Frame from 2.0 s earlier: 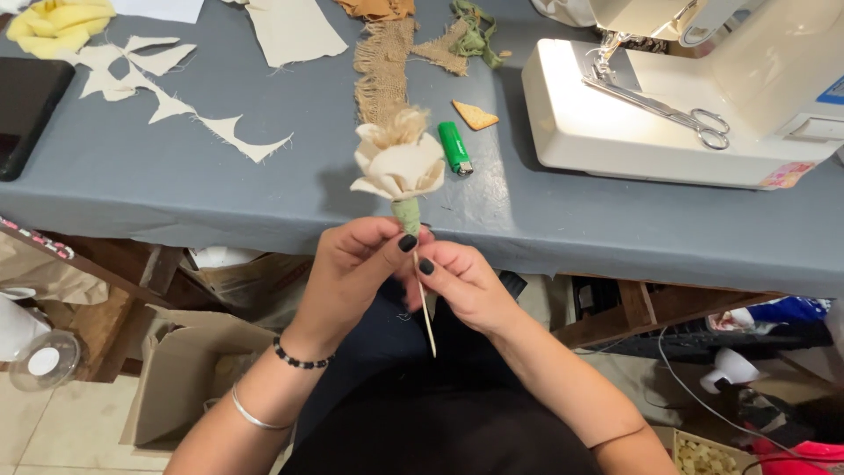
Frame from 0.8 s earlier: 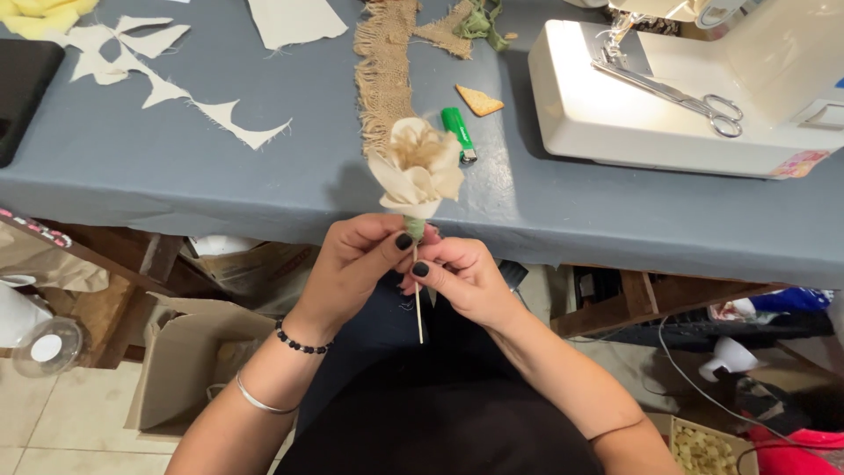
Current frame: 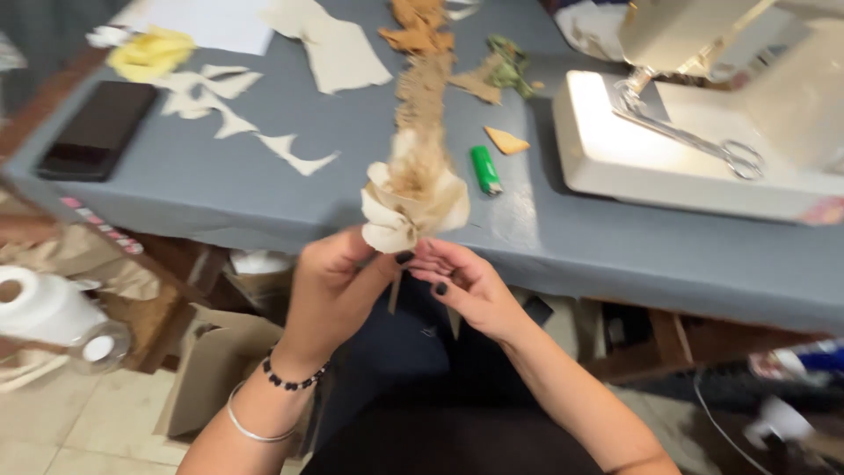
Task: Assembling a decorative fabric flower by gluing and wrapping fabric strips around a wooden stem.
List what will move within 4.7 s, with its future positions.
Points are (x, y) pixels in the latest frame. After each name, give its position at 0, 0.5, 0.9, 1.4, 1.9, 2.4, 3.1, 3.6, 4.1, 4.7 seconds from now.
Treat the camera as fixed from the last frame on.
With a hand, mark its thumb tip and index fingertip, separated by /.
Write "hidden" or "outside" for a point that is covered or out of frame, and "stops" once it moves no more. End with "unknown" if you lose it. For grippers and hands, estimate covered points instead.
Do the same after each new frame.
cream fabric flower on wooden stem: (411, 211) (278, 184) (276, 189) (282, 206) (314, 209) (351, 208) (389, 213) (388, 292) (207, 248) (188, 228)
left hand: (404, 246)/(400, 264) (302, 230)/(303, 230) (301, 230)/(313, 229) (310, 254)/(320, 253) (340, 259)/(350, 254) (366, 261)/(376, 261) (390, 250)/(388, 247) (375, 299)/(376, 294) (195, 289)/(188, 288) (229, 270)/(224, 274)
right hand: (432, 287)/(418, 254) (308, 300)/(308, 262) (313, 286)/(313, 276) (329, 297)/(322, 290) (350, 297)/(341, 295) (380, 298)/(369, 301) (385, 281)/(391, 270) (378, 301)/(381, 290) (352, 329)/(338, 312) (352, 328)/(341, 315)

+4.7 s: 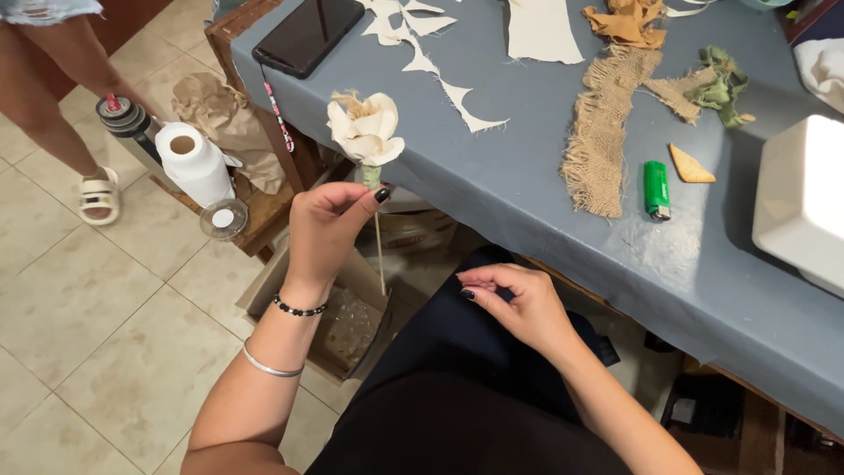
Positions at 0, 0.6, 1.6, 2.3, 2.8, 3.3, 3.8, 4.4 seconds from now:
cream fabric flower on wooden stem: (368, 142) (372, 188) (241, 111) (380, 138) (414, 168) (416, 190) (435, 170) (461, 164)
left hand: (385, 194)/(380, 196) (356, 176)/(354, 180) (279, 154)/(274, 156) (427, 190)/(425, 196) (453, 222)/(444, 221) (450, 248)/(451, 243) (457, 233)/(458, 233) (496, 231)/(501, 233)
right hand: (467, 292)/(461, 275) (465, 295)/(460, 281) (455, 301)/(447, 287) (437, 257)/(447, 229) (459, 262)/(456, 252) (453, 280)/(453, 268) (475, 267)/(460, 264) (532, 250)/(515, 244)

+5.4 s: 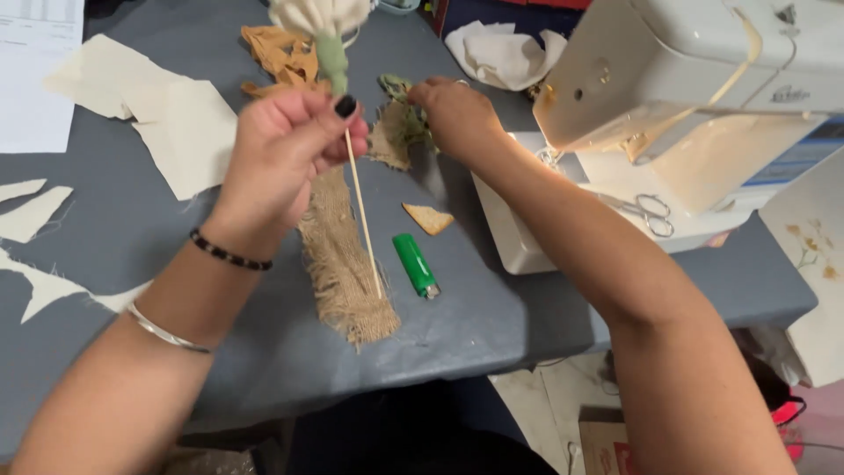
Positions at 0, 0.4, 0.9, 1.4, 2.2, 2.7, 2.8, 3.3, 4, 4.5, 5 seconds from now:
cream fabric flower on wooden stem: (327, 37) (305, 46) (325, 53) (270, 21) (204, 24) (238, 25) (243, 33) (219, 76) outside (233, 142) (158, 29)
green lighter: (415, 265) (415, 265) (415, 265) (415, 265) (415, 265) (415, 265) (415, 265) (415, 265) (416, 271) (407, 301) (407, 301)
left hand: (354, 117)/(357, 121) (333, 125)/(342, 140) (348, 132)/(352, 146) (314, 106)/(318, 119) (288, 91)/(298, 99) (301, 106)/(311, 103) (307, 109)/(316, 104) (234, 89)/(216, 97) (162, 40)/(161, 54) (181, 71)/(180, 92) (198, 47)/(192, 64)
right hand: (453, 120)/(414, 105) (406, 81)/(410, 82) (411, 124)/(398, 108) (368, 126)/(371, 130) (334, 159)/(330, 153) (332, 158)/(321, 171) (330, 157)/(319, 172) (345, 146)/(319, 99) (459, 275)/(407, 256) (446, 306)/(409, 282) (454, 230)/(431, 218)

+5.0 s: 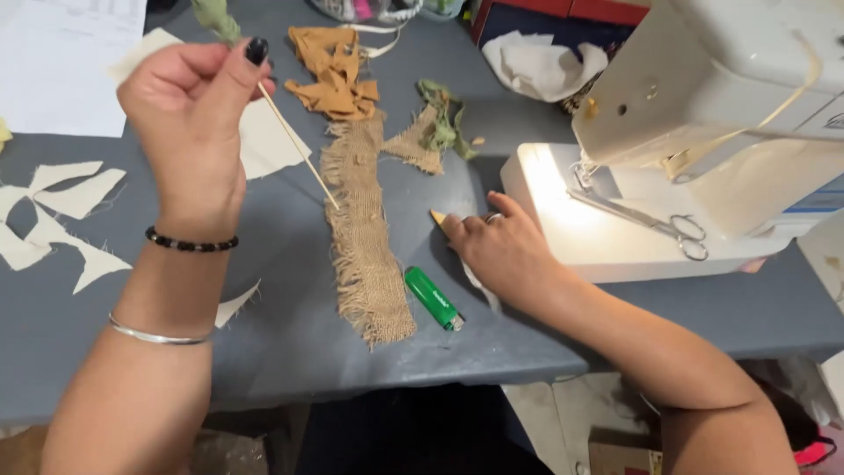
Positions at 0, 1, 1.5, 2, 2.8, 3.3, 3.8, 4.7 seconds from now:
cream fabric flower on wooden stem: (224, 26) outside outside (321, 25) outside outside outside outside
left hand: (257, 44)/(250, 60) (297, 55)/(276, 62) (326, 76)/(304, 83) (355, 102)/(333, 107) (325, 84)/(336, 85) (326, 81)/(335, 78) (306, 71)/(301, 60) (288, 77)/(299, 56)

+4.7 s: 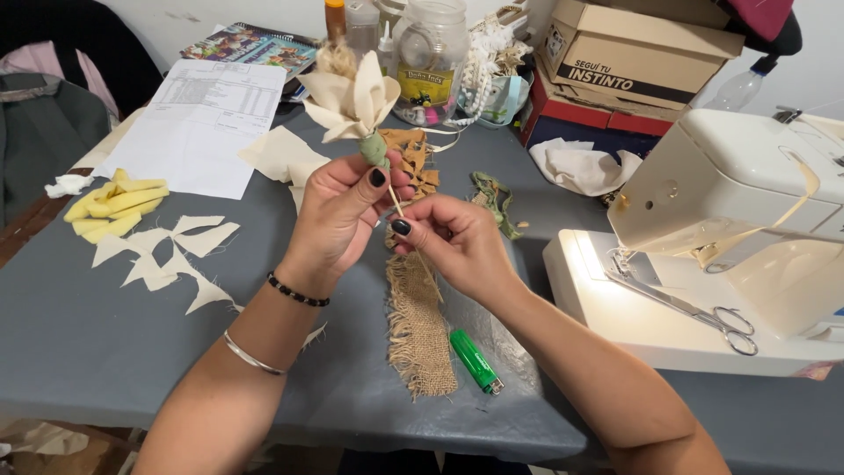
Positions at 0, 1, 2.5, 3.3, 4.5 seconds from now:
cream fabric flower on wooden stem: (359, 113) (364, 110) (350, 112) (362, 120) (353, 143)
left hand: (385, 170)/(394, 156) (384, 174)/(402, 165) (384, 171)/(394, 152) (377, 177)/(392, 170) (410, 221)/(405, 196)
right hand: (396, 223)/(392, 224) (404, 224)/(384, 229) (393, 218)/(389, 217) (400, 228)/(390, 228) (412, 260)/(414, 256)

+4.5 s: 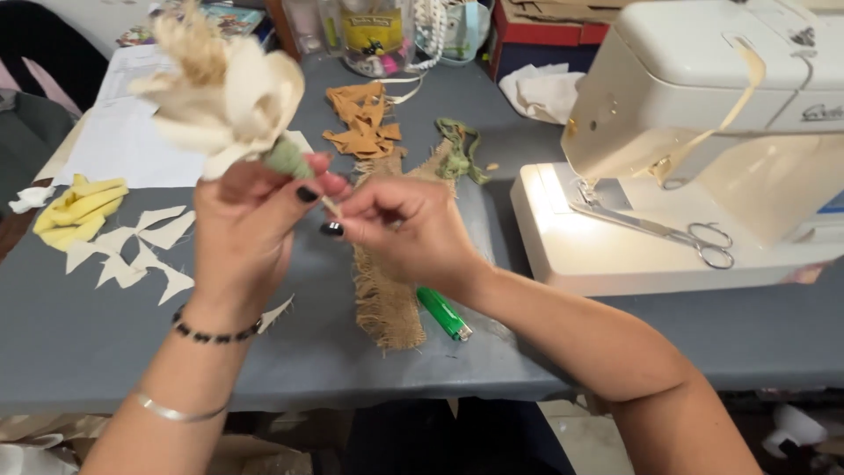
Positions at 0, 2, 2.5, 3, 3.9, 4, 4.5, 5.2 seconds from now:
cream fabric flower on wooden stem: (237, 112) hidden hidden (98, 347) (361, 235) (361, 237) (353, 253) (355, 255)
small clear glue bottle: (331, 22) (315, 45) (316, 87) (319, 159) (468, 229) stops
right hand: (333, 225)/(335, 220) (283, 75)/(277, 54) unknown

